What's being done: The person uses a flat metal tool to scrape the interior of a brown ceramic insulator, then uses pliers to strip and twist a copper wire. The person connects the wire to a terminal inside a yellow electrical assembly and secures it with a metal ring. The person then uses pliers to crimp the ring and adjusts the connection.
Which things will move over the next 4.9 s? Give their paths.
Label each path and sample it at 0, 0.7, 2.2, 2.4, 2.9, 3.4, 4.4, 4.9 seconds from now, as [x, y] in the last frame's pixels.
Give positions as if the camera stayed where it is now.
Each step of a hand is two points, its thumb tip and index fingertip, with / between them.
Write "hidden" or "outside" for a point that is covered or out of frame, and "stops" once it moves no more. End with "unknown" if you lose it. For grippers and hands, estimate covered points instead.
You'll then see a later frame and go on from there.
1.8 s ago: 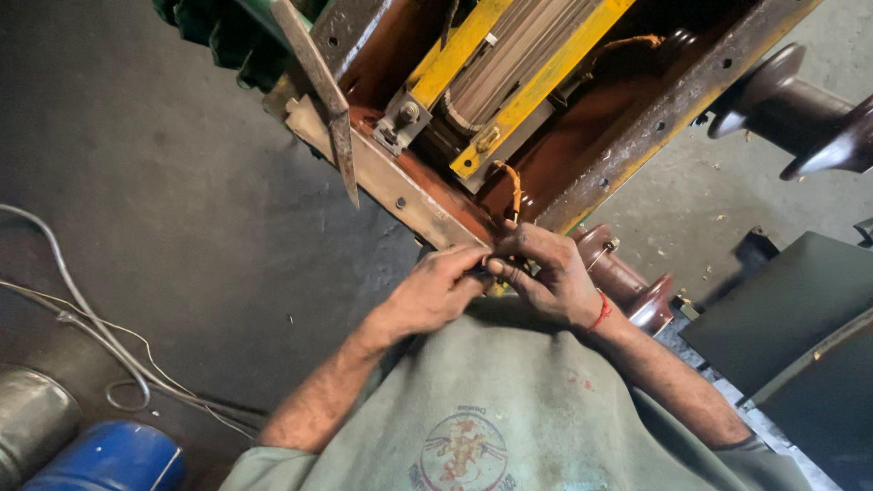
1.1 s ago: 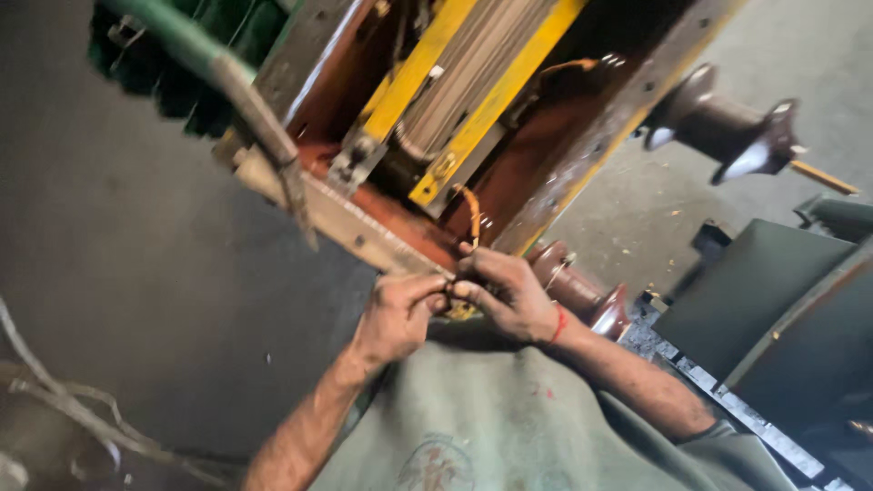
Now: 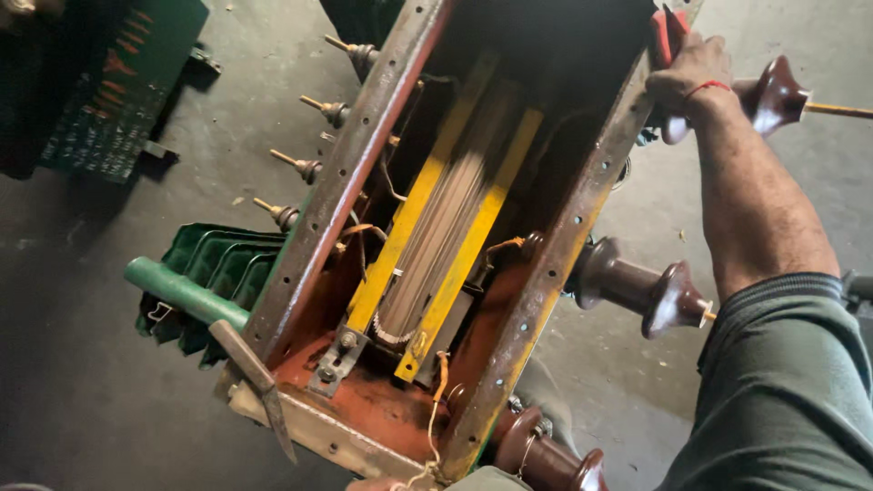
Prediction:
red-handled pliers: [667, 35] outside outside outside outside outside [580, 396] hidden
copper lead wire with orange sleeve: hidden [420, 432] [422, 422] [416, 425] [415, 427] [411, 413] [426, 433] [452, 421]
right hand: [660, 86]/[689, 53] outside outside/[491, 440] outside/[484, 448] outside/[486, 439] outside/[487, 438] [579, 401]/[582, 338] [658, 71]/[689, 24]

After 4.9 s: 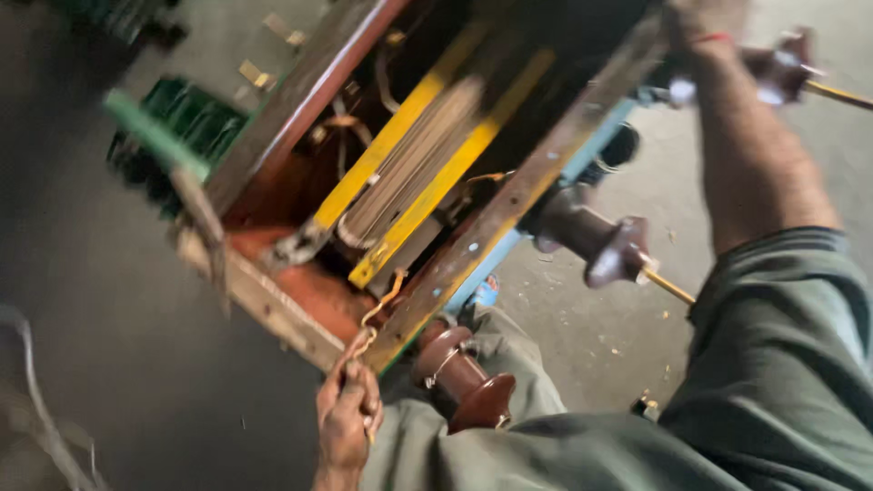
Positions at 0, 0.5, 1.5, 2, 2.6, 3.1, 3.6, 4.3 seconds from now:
brass terminal rod: [368, 426] [394, 410] [445, 380] hidden hidden hidden hidden hidden
copper lead wire with orange sleeve: [379, 308] [369, 309] [415, 302] [418, 312] [364, 295] [416, 328] [360, 312] [355, 308]
left hand: [365, 369]/[369, 334] [391, 360]/[361, 325] [404, 309]/[415, 276] [401, 294]/[410, 278] [416, 317]/[415, 319] [414, 338]/[426, 328] [418, 360]/[412, 348] [396, 362]/[410, 344]
right hand: [683, 21]/outside [609, 119]/[609, 82] [452, 315]/[429, 335] [420, 348]/[432, 356] [429, 372]/[445, 357] [441, 344]/[437, 330] [446, 353]/[446, 338] [434, 367]/[429, 351]

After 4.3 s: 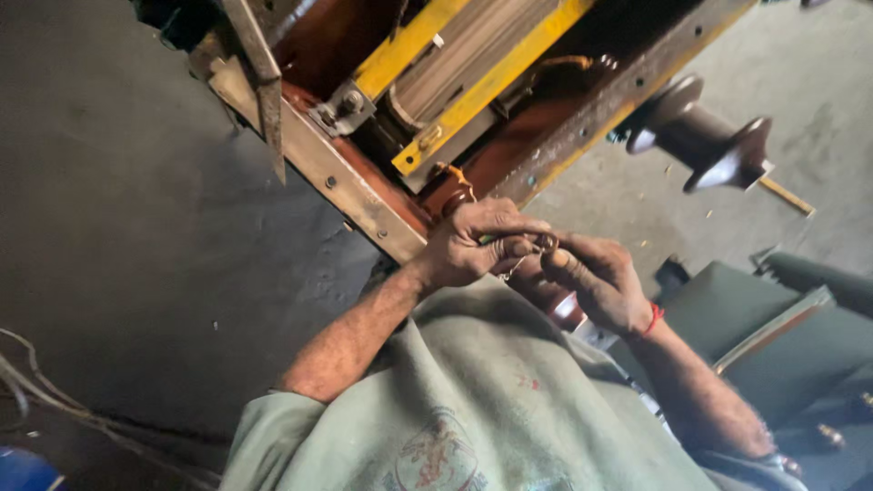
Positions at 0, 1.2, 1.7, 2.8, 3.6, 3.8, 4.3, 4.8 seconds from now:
brass terminal rod: hidden [564, 239] [548, 263] [563, 251] [530, 228] [533, 214] [533, 220] [534, 229]
copper lead wire with orange sleeve: [464, 185] [475, 184] [474, 185] [468, 184] [450, 173] [451, 173] [435, 176] [437, 175]
left hand: [526, 248]/[543, 229] [552, 243]/[554, 219] [538, 265]/[548, 232] [525, 247]/[528, 230] [514, 216]/[520, 192] [520, 216]/[531, 189] [512, 218]/[521, 193] [517, 227]/[520, 189]
right hand: [555, 259]/[538, 243] [567, 252]/[568, 244] [560, 270]/[535, 272] [554, 259]/[543, 278] [538, 232]/[517, 242] [533, 222]/[531, 213] [530, 224]/[523, 223] [537, 229]/[524, 241]

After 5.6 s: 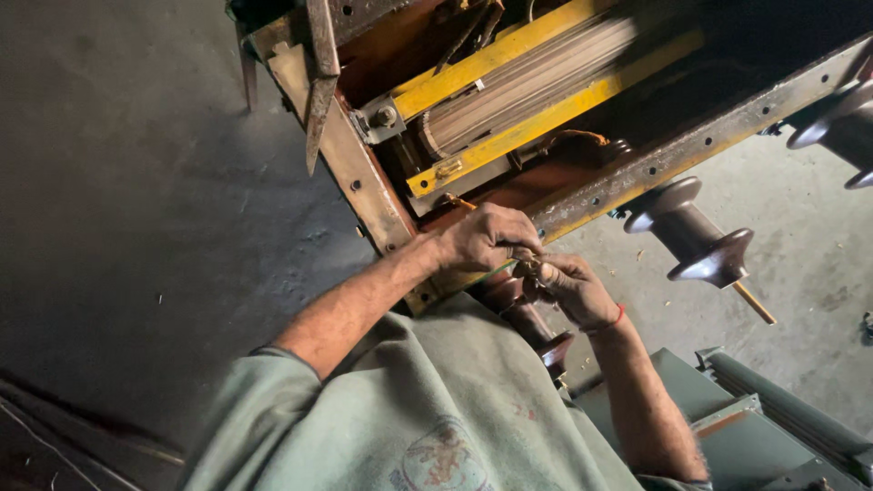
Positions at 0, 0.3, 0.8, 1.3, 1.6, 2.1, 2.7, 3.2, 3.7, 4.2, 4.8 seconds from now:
brass terminal rod: [533, 270] [539, 261] [536, 269] [541, 285] [526, 249] [495, 274] [487, 355] [496, 368] hidden hidden [438, 216]
copper lead wire with orange sleeve: [464, 205] [464, 203] [467, 205] [461, 207] [464, 211] [469, 219] [468, 232] [468, 255] [446, 222] [457, 146] [442, 156]
left hand: [524, 256]/[540, 249] [538, 253]/[537, 239] [532, 263]/[539, 239] [526, 257]/[537, 239] [489, 248]/[529, 237] [485, 251]/[482, 235] [462, 273]/[447, 256] [472, 297]/[481, 283] [470, 267]/[450, 252] [446, 157]/[436, 150] [428, 190]/[417, 213]
right hand: [542, 269]/[526, 280] [536, 264]/[533, 247] [539, 269]/[521, 270] [552, 256]/[524, 273] [524, 256]/[522, 240] [495, 285]/[474, 270] [608, 301]/[596, 277] [536, 224]/[515, 205] [459, 216]/[435, 215] [491, 163]/[480, 171] [476, 152]/[470, 158]

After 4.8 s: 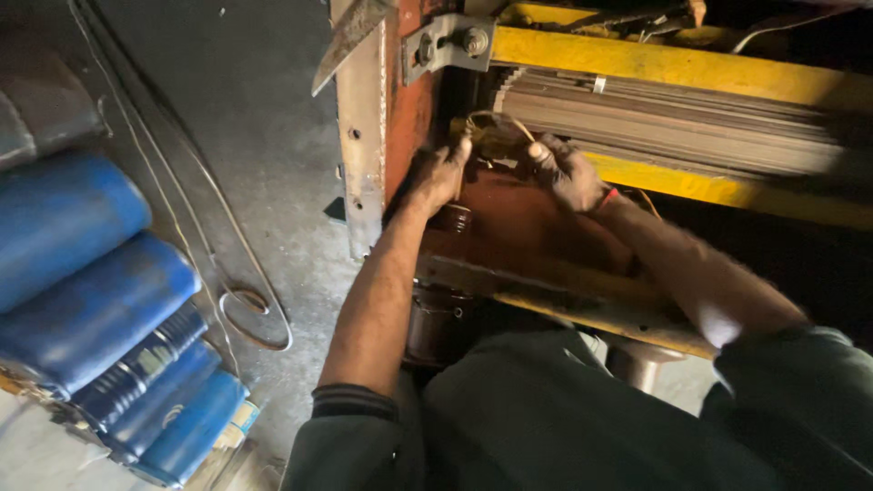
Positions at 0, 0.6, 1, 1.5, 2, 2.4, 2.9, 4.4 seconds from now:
brass terminal rod: [461, 170] hidden hidden hidden hidden hidden hidden [417, 395]
copper lead wire with orange sleeve: [507, 120] [478, 156] [461, 178] [484, 160] [486, 163] [488, 165] hidden hidden
left hand: [468, 142]/[449, 148] [460, 185]/[448, 169] [461, 183]/[464, 167] [467, 187]/[450, 175] [473, 198]/[470, 179] [471, 186]/[464, 173] [469, 170]/[474, 156] [459, 144]/[462, 135]
right hand: [533, 150]/[528, 147] [512, 204]/[526, 202] [480, 188]/[464, 176] [513, 204]/[517, 203] [484, 211]/[485, 192] [509, 197]/[503, 181] [497, 172]/[479, 159] [401, 410]/[419, 401]

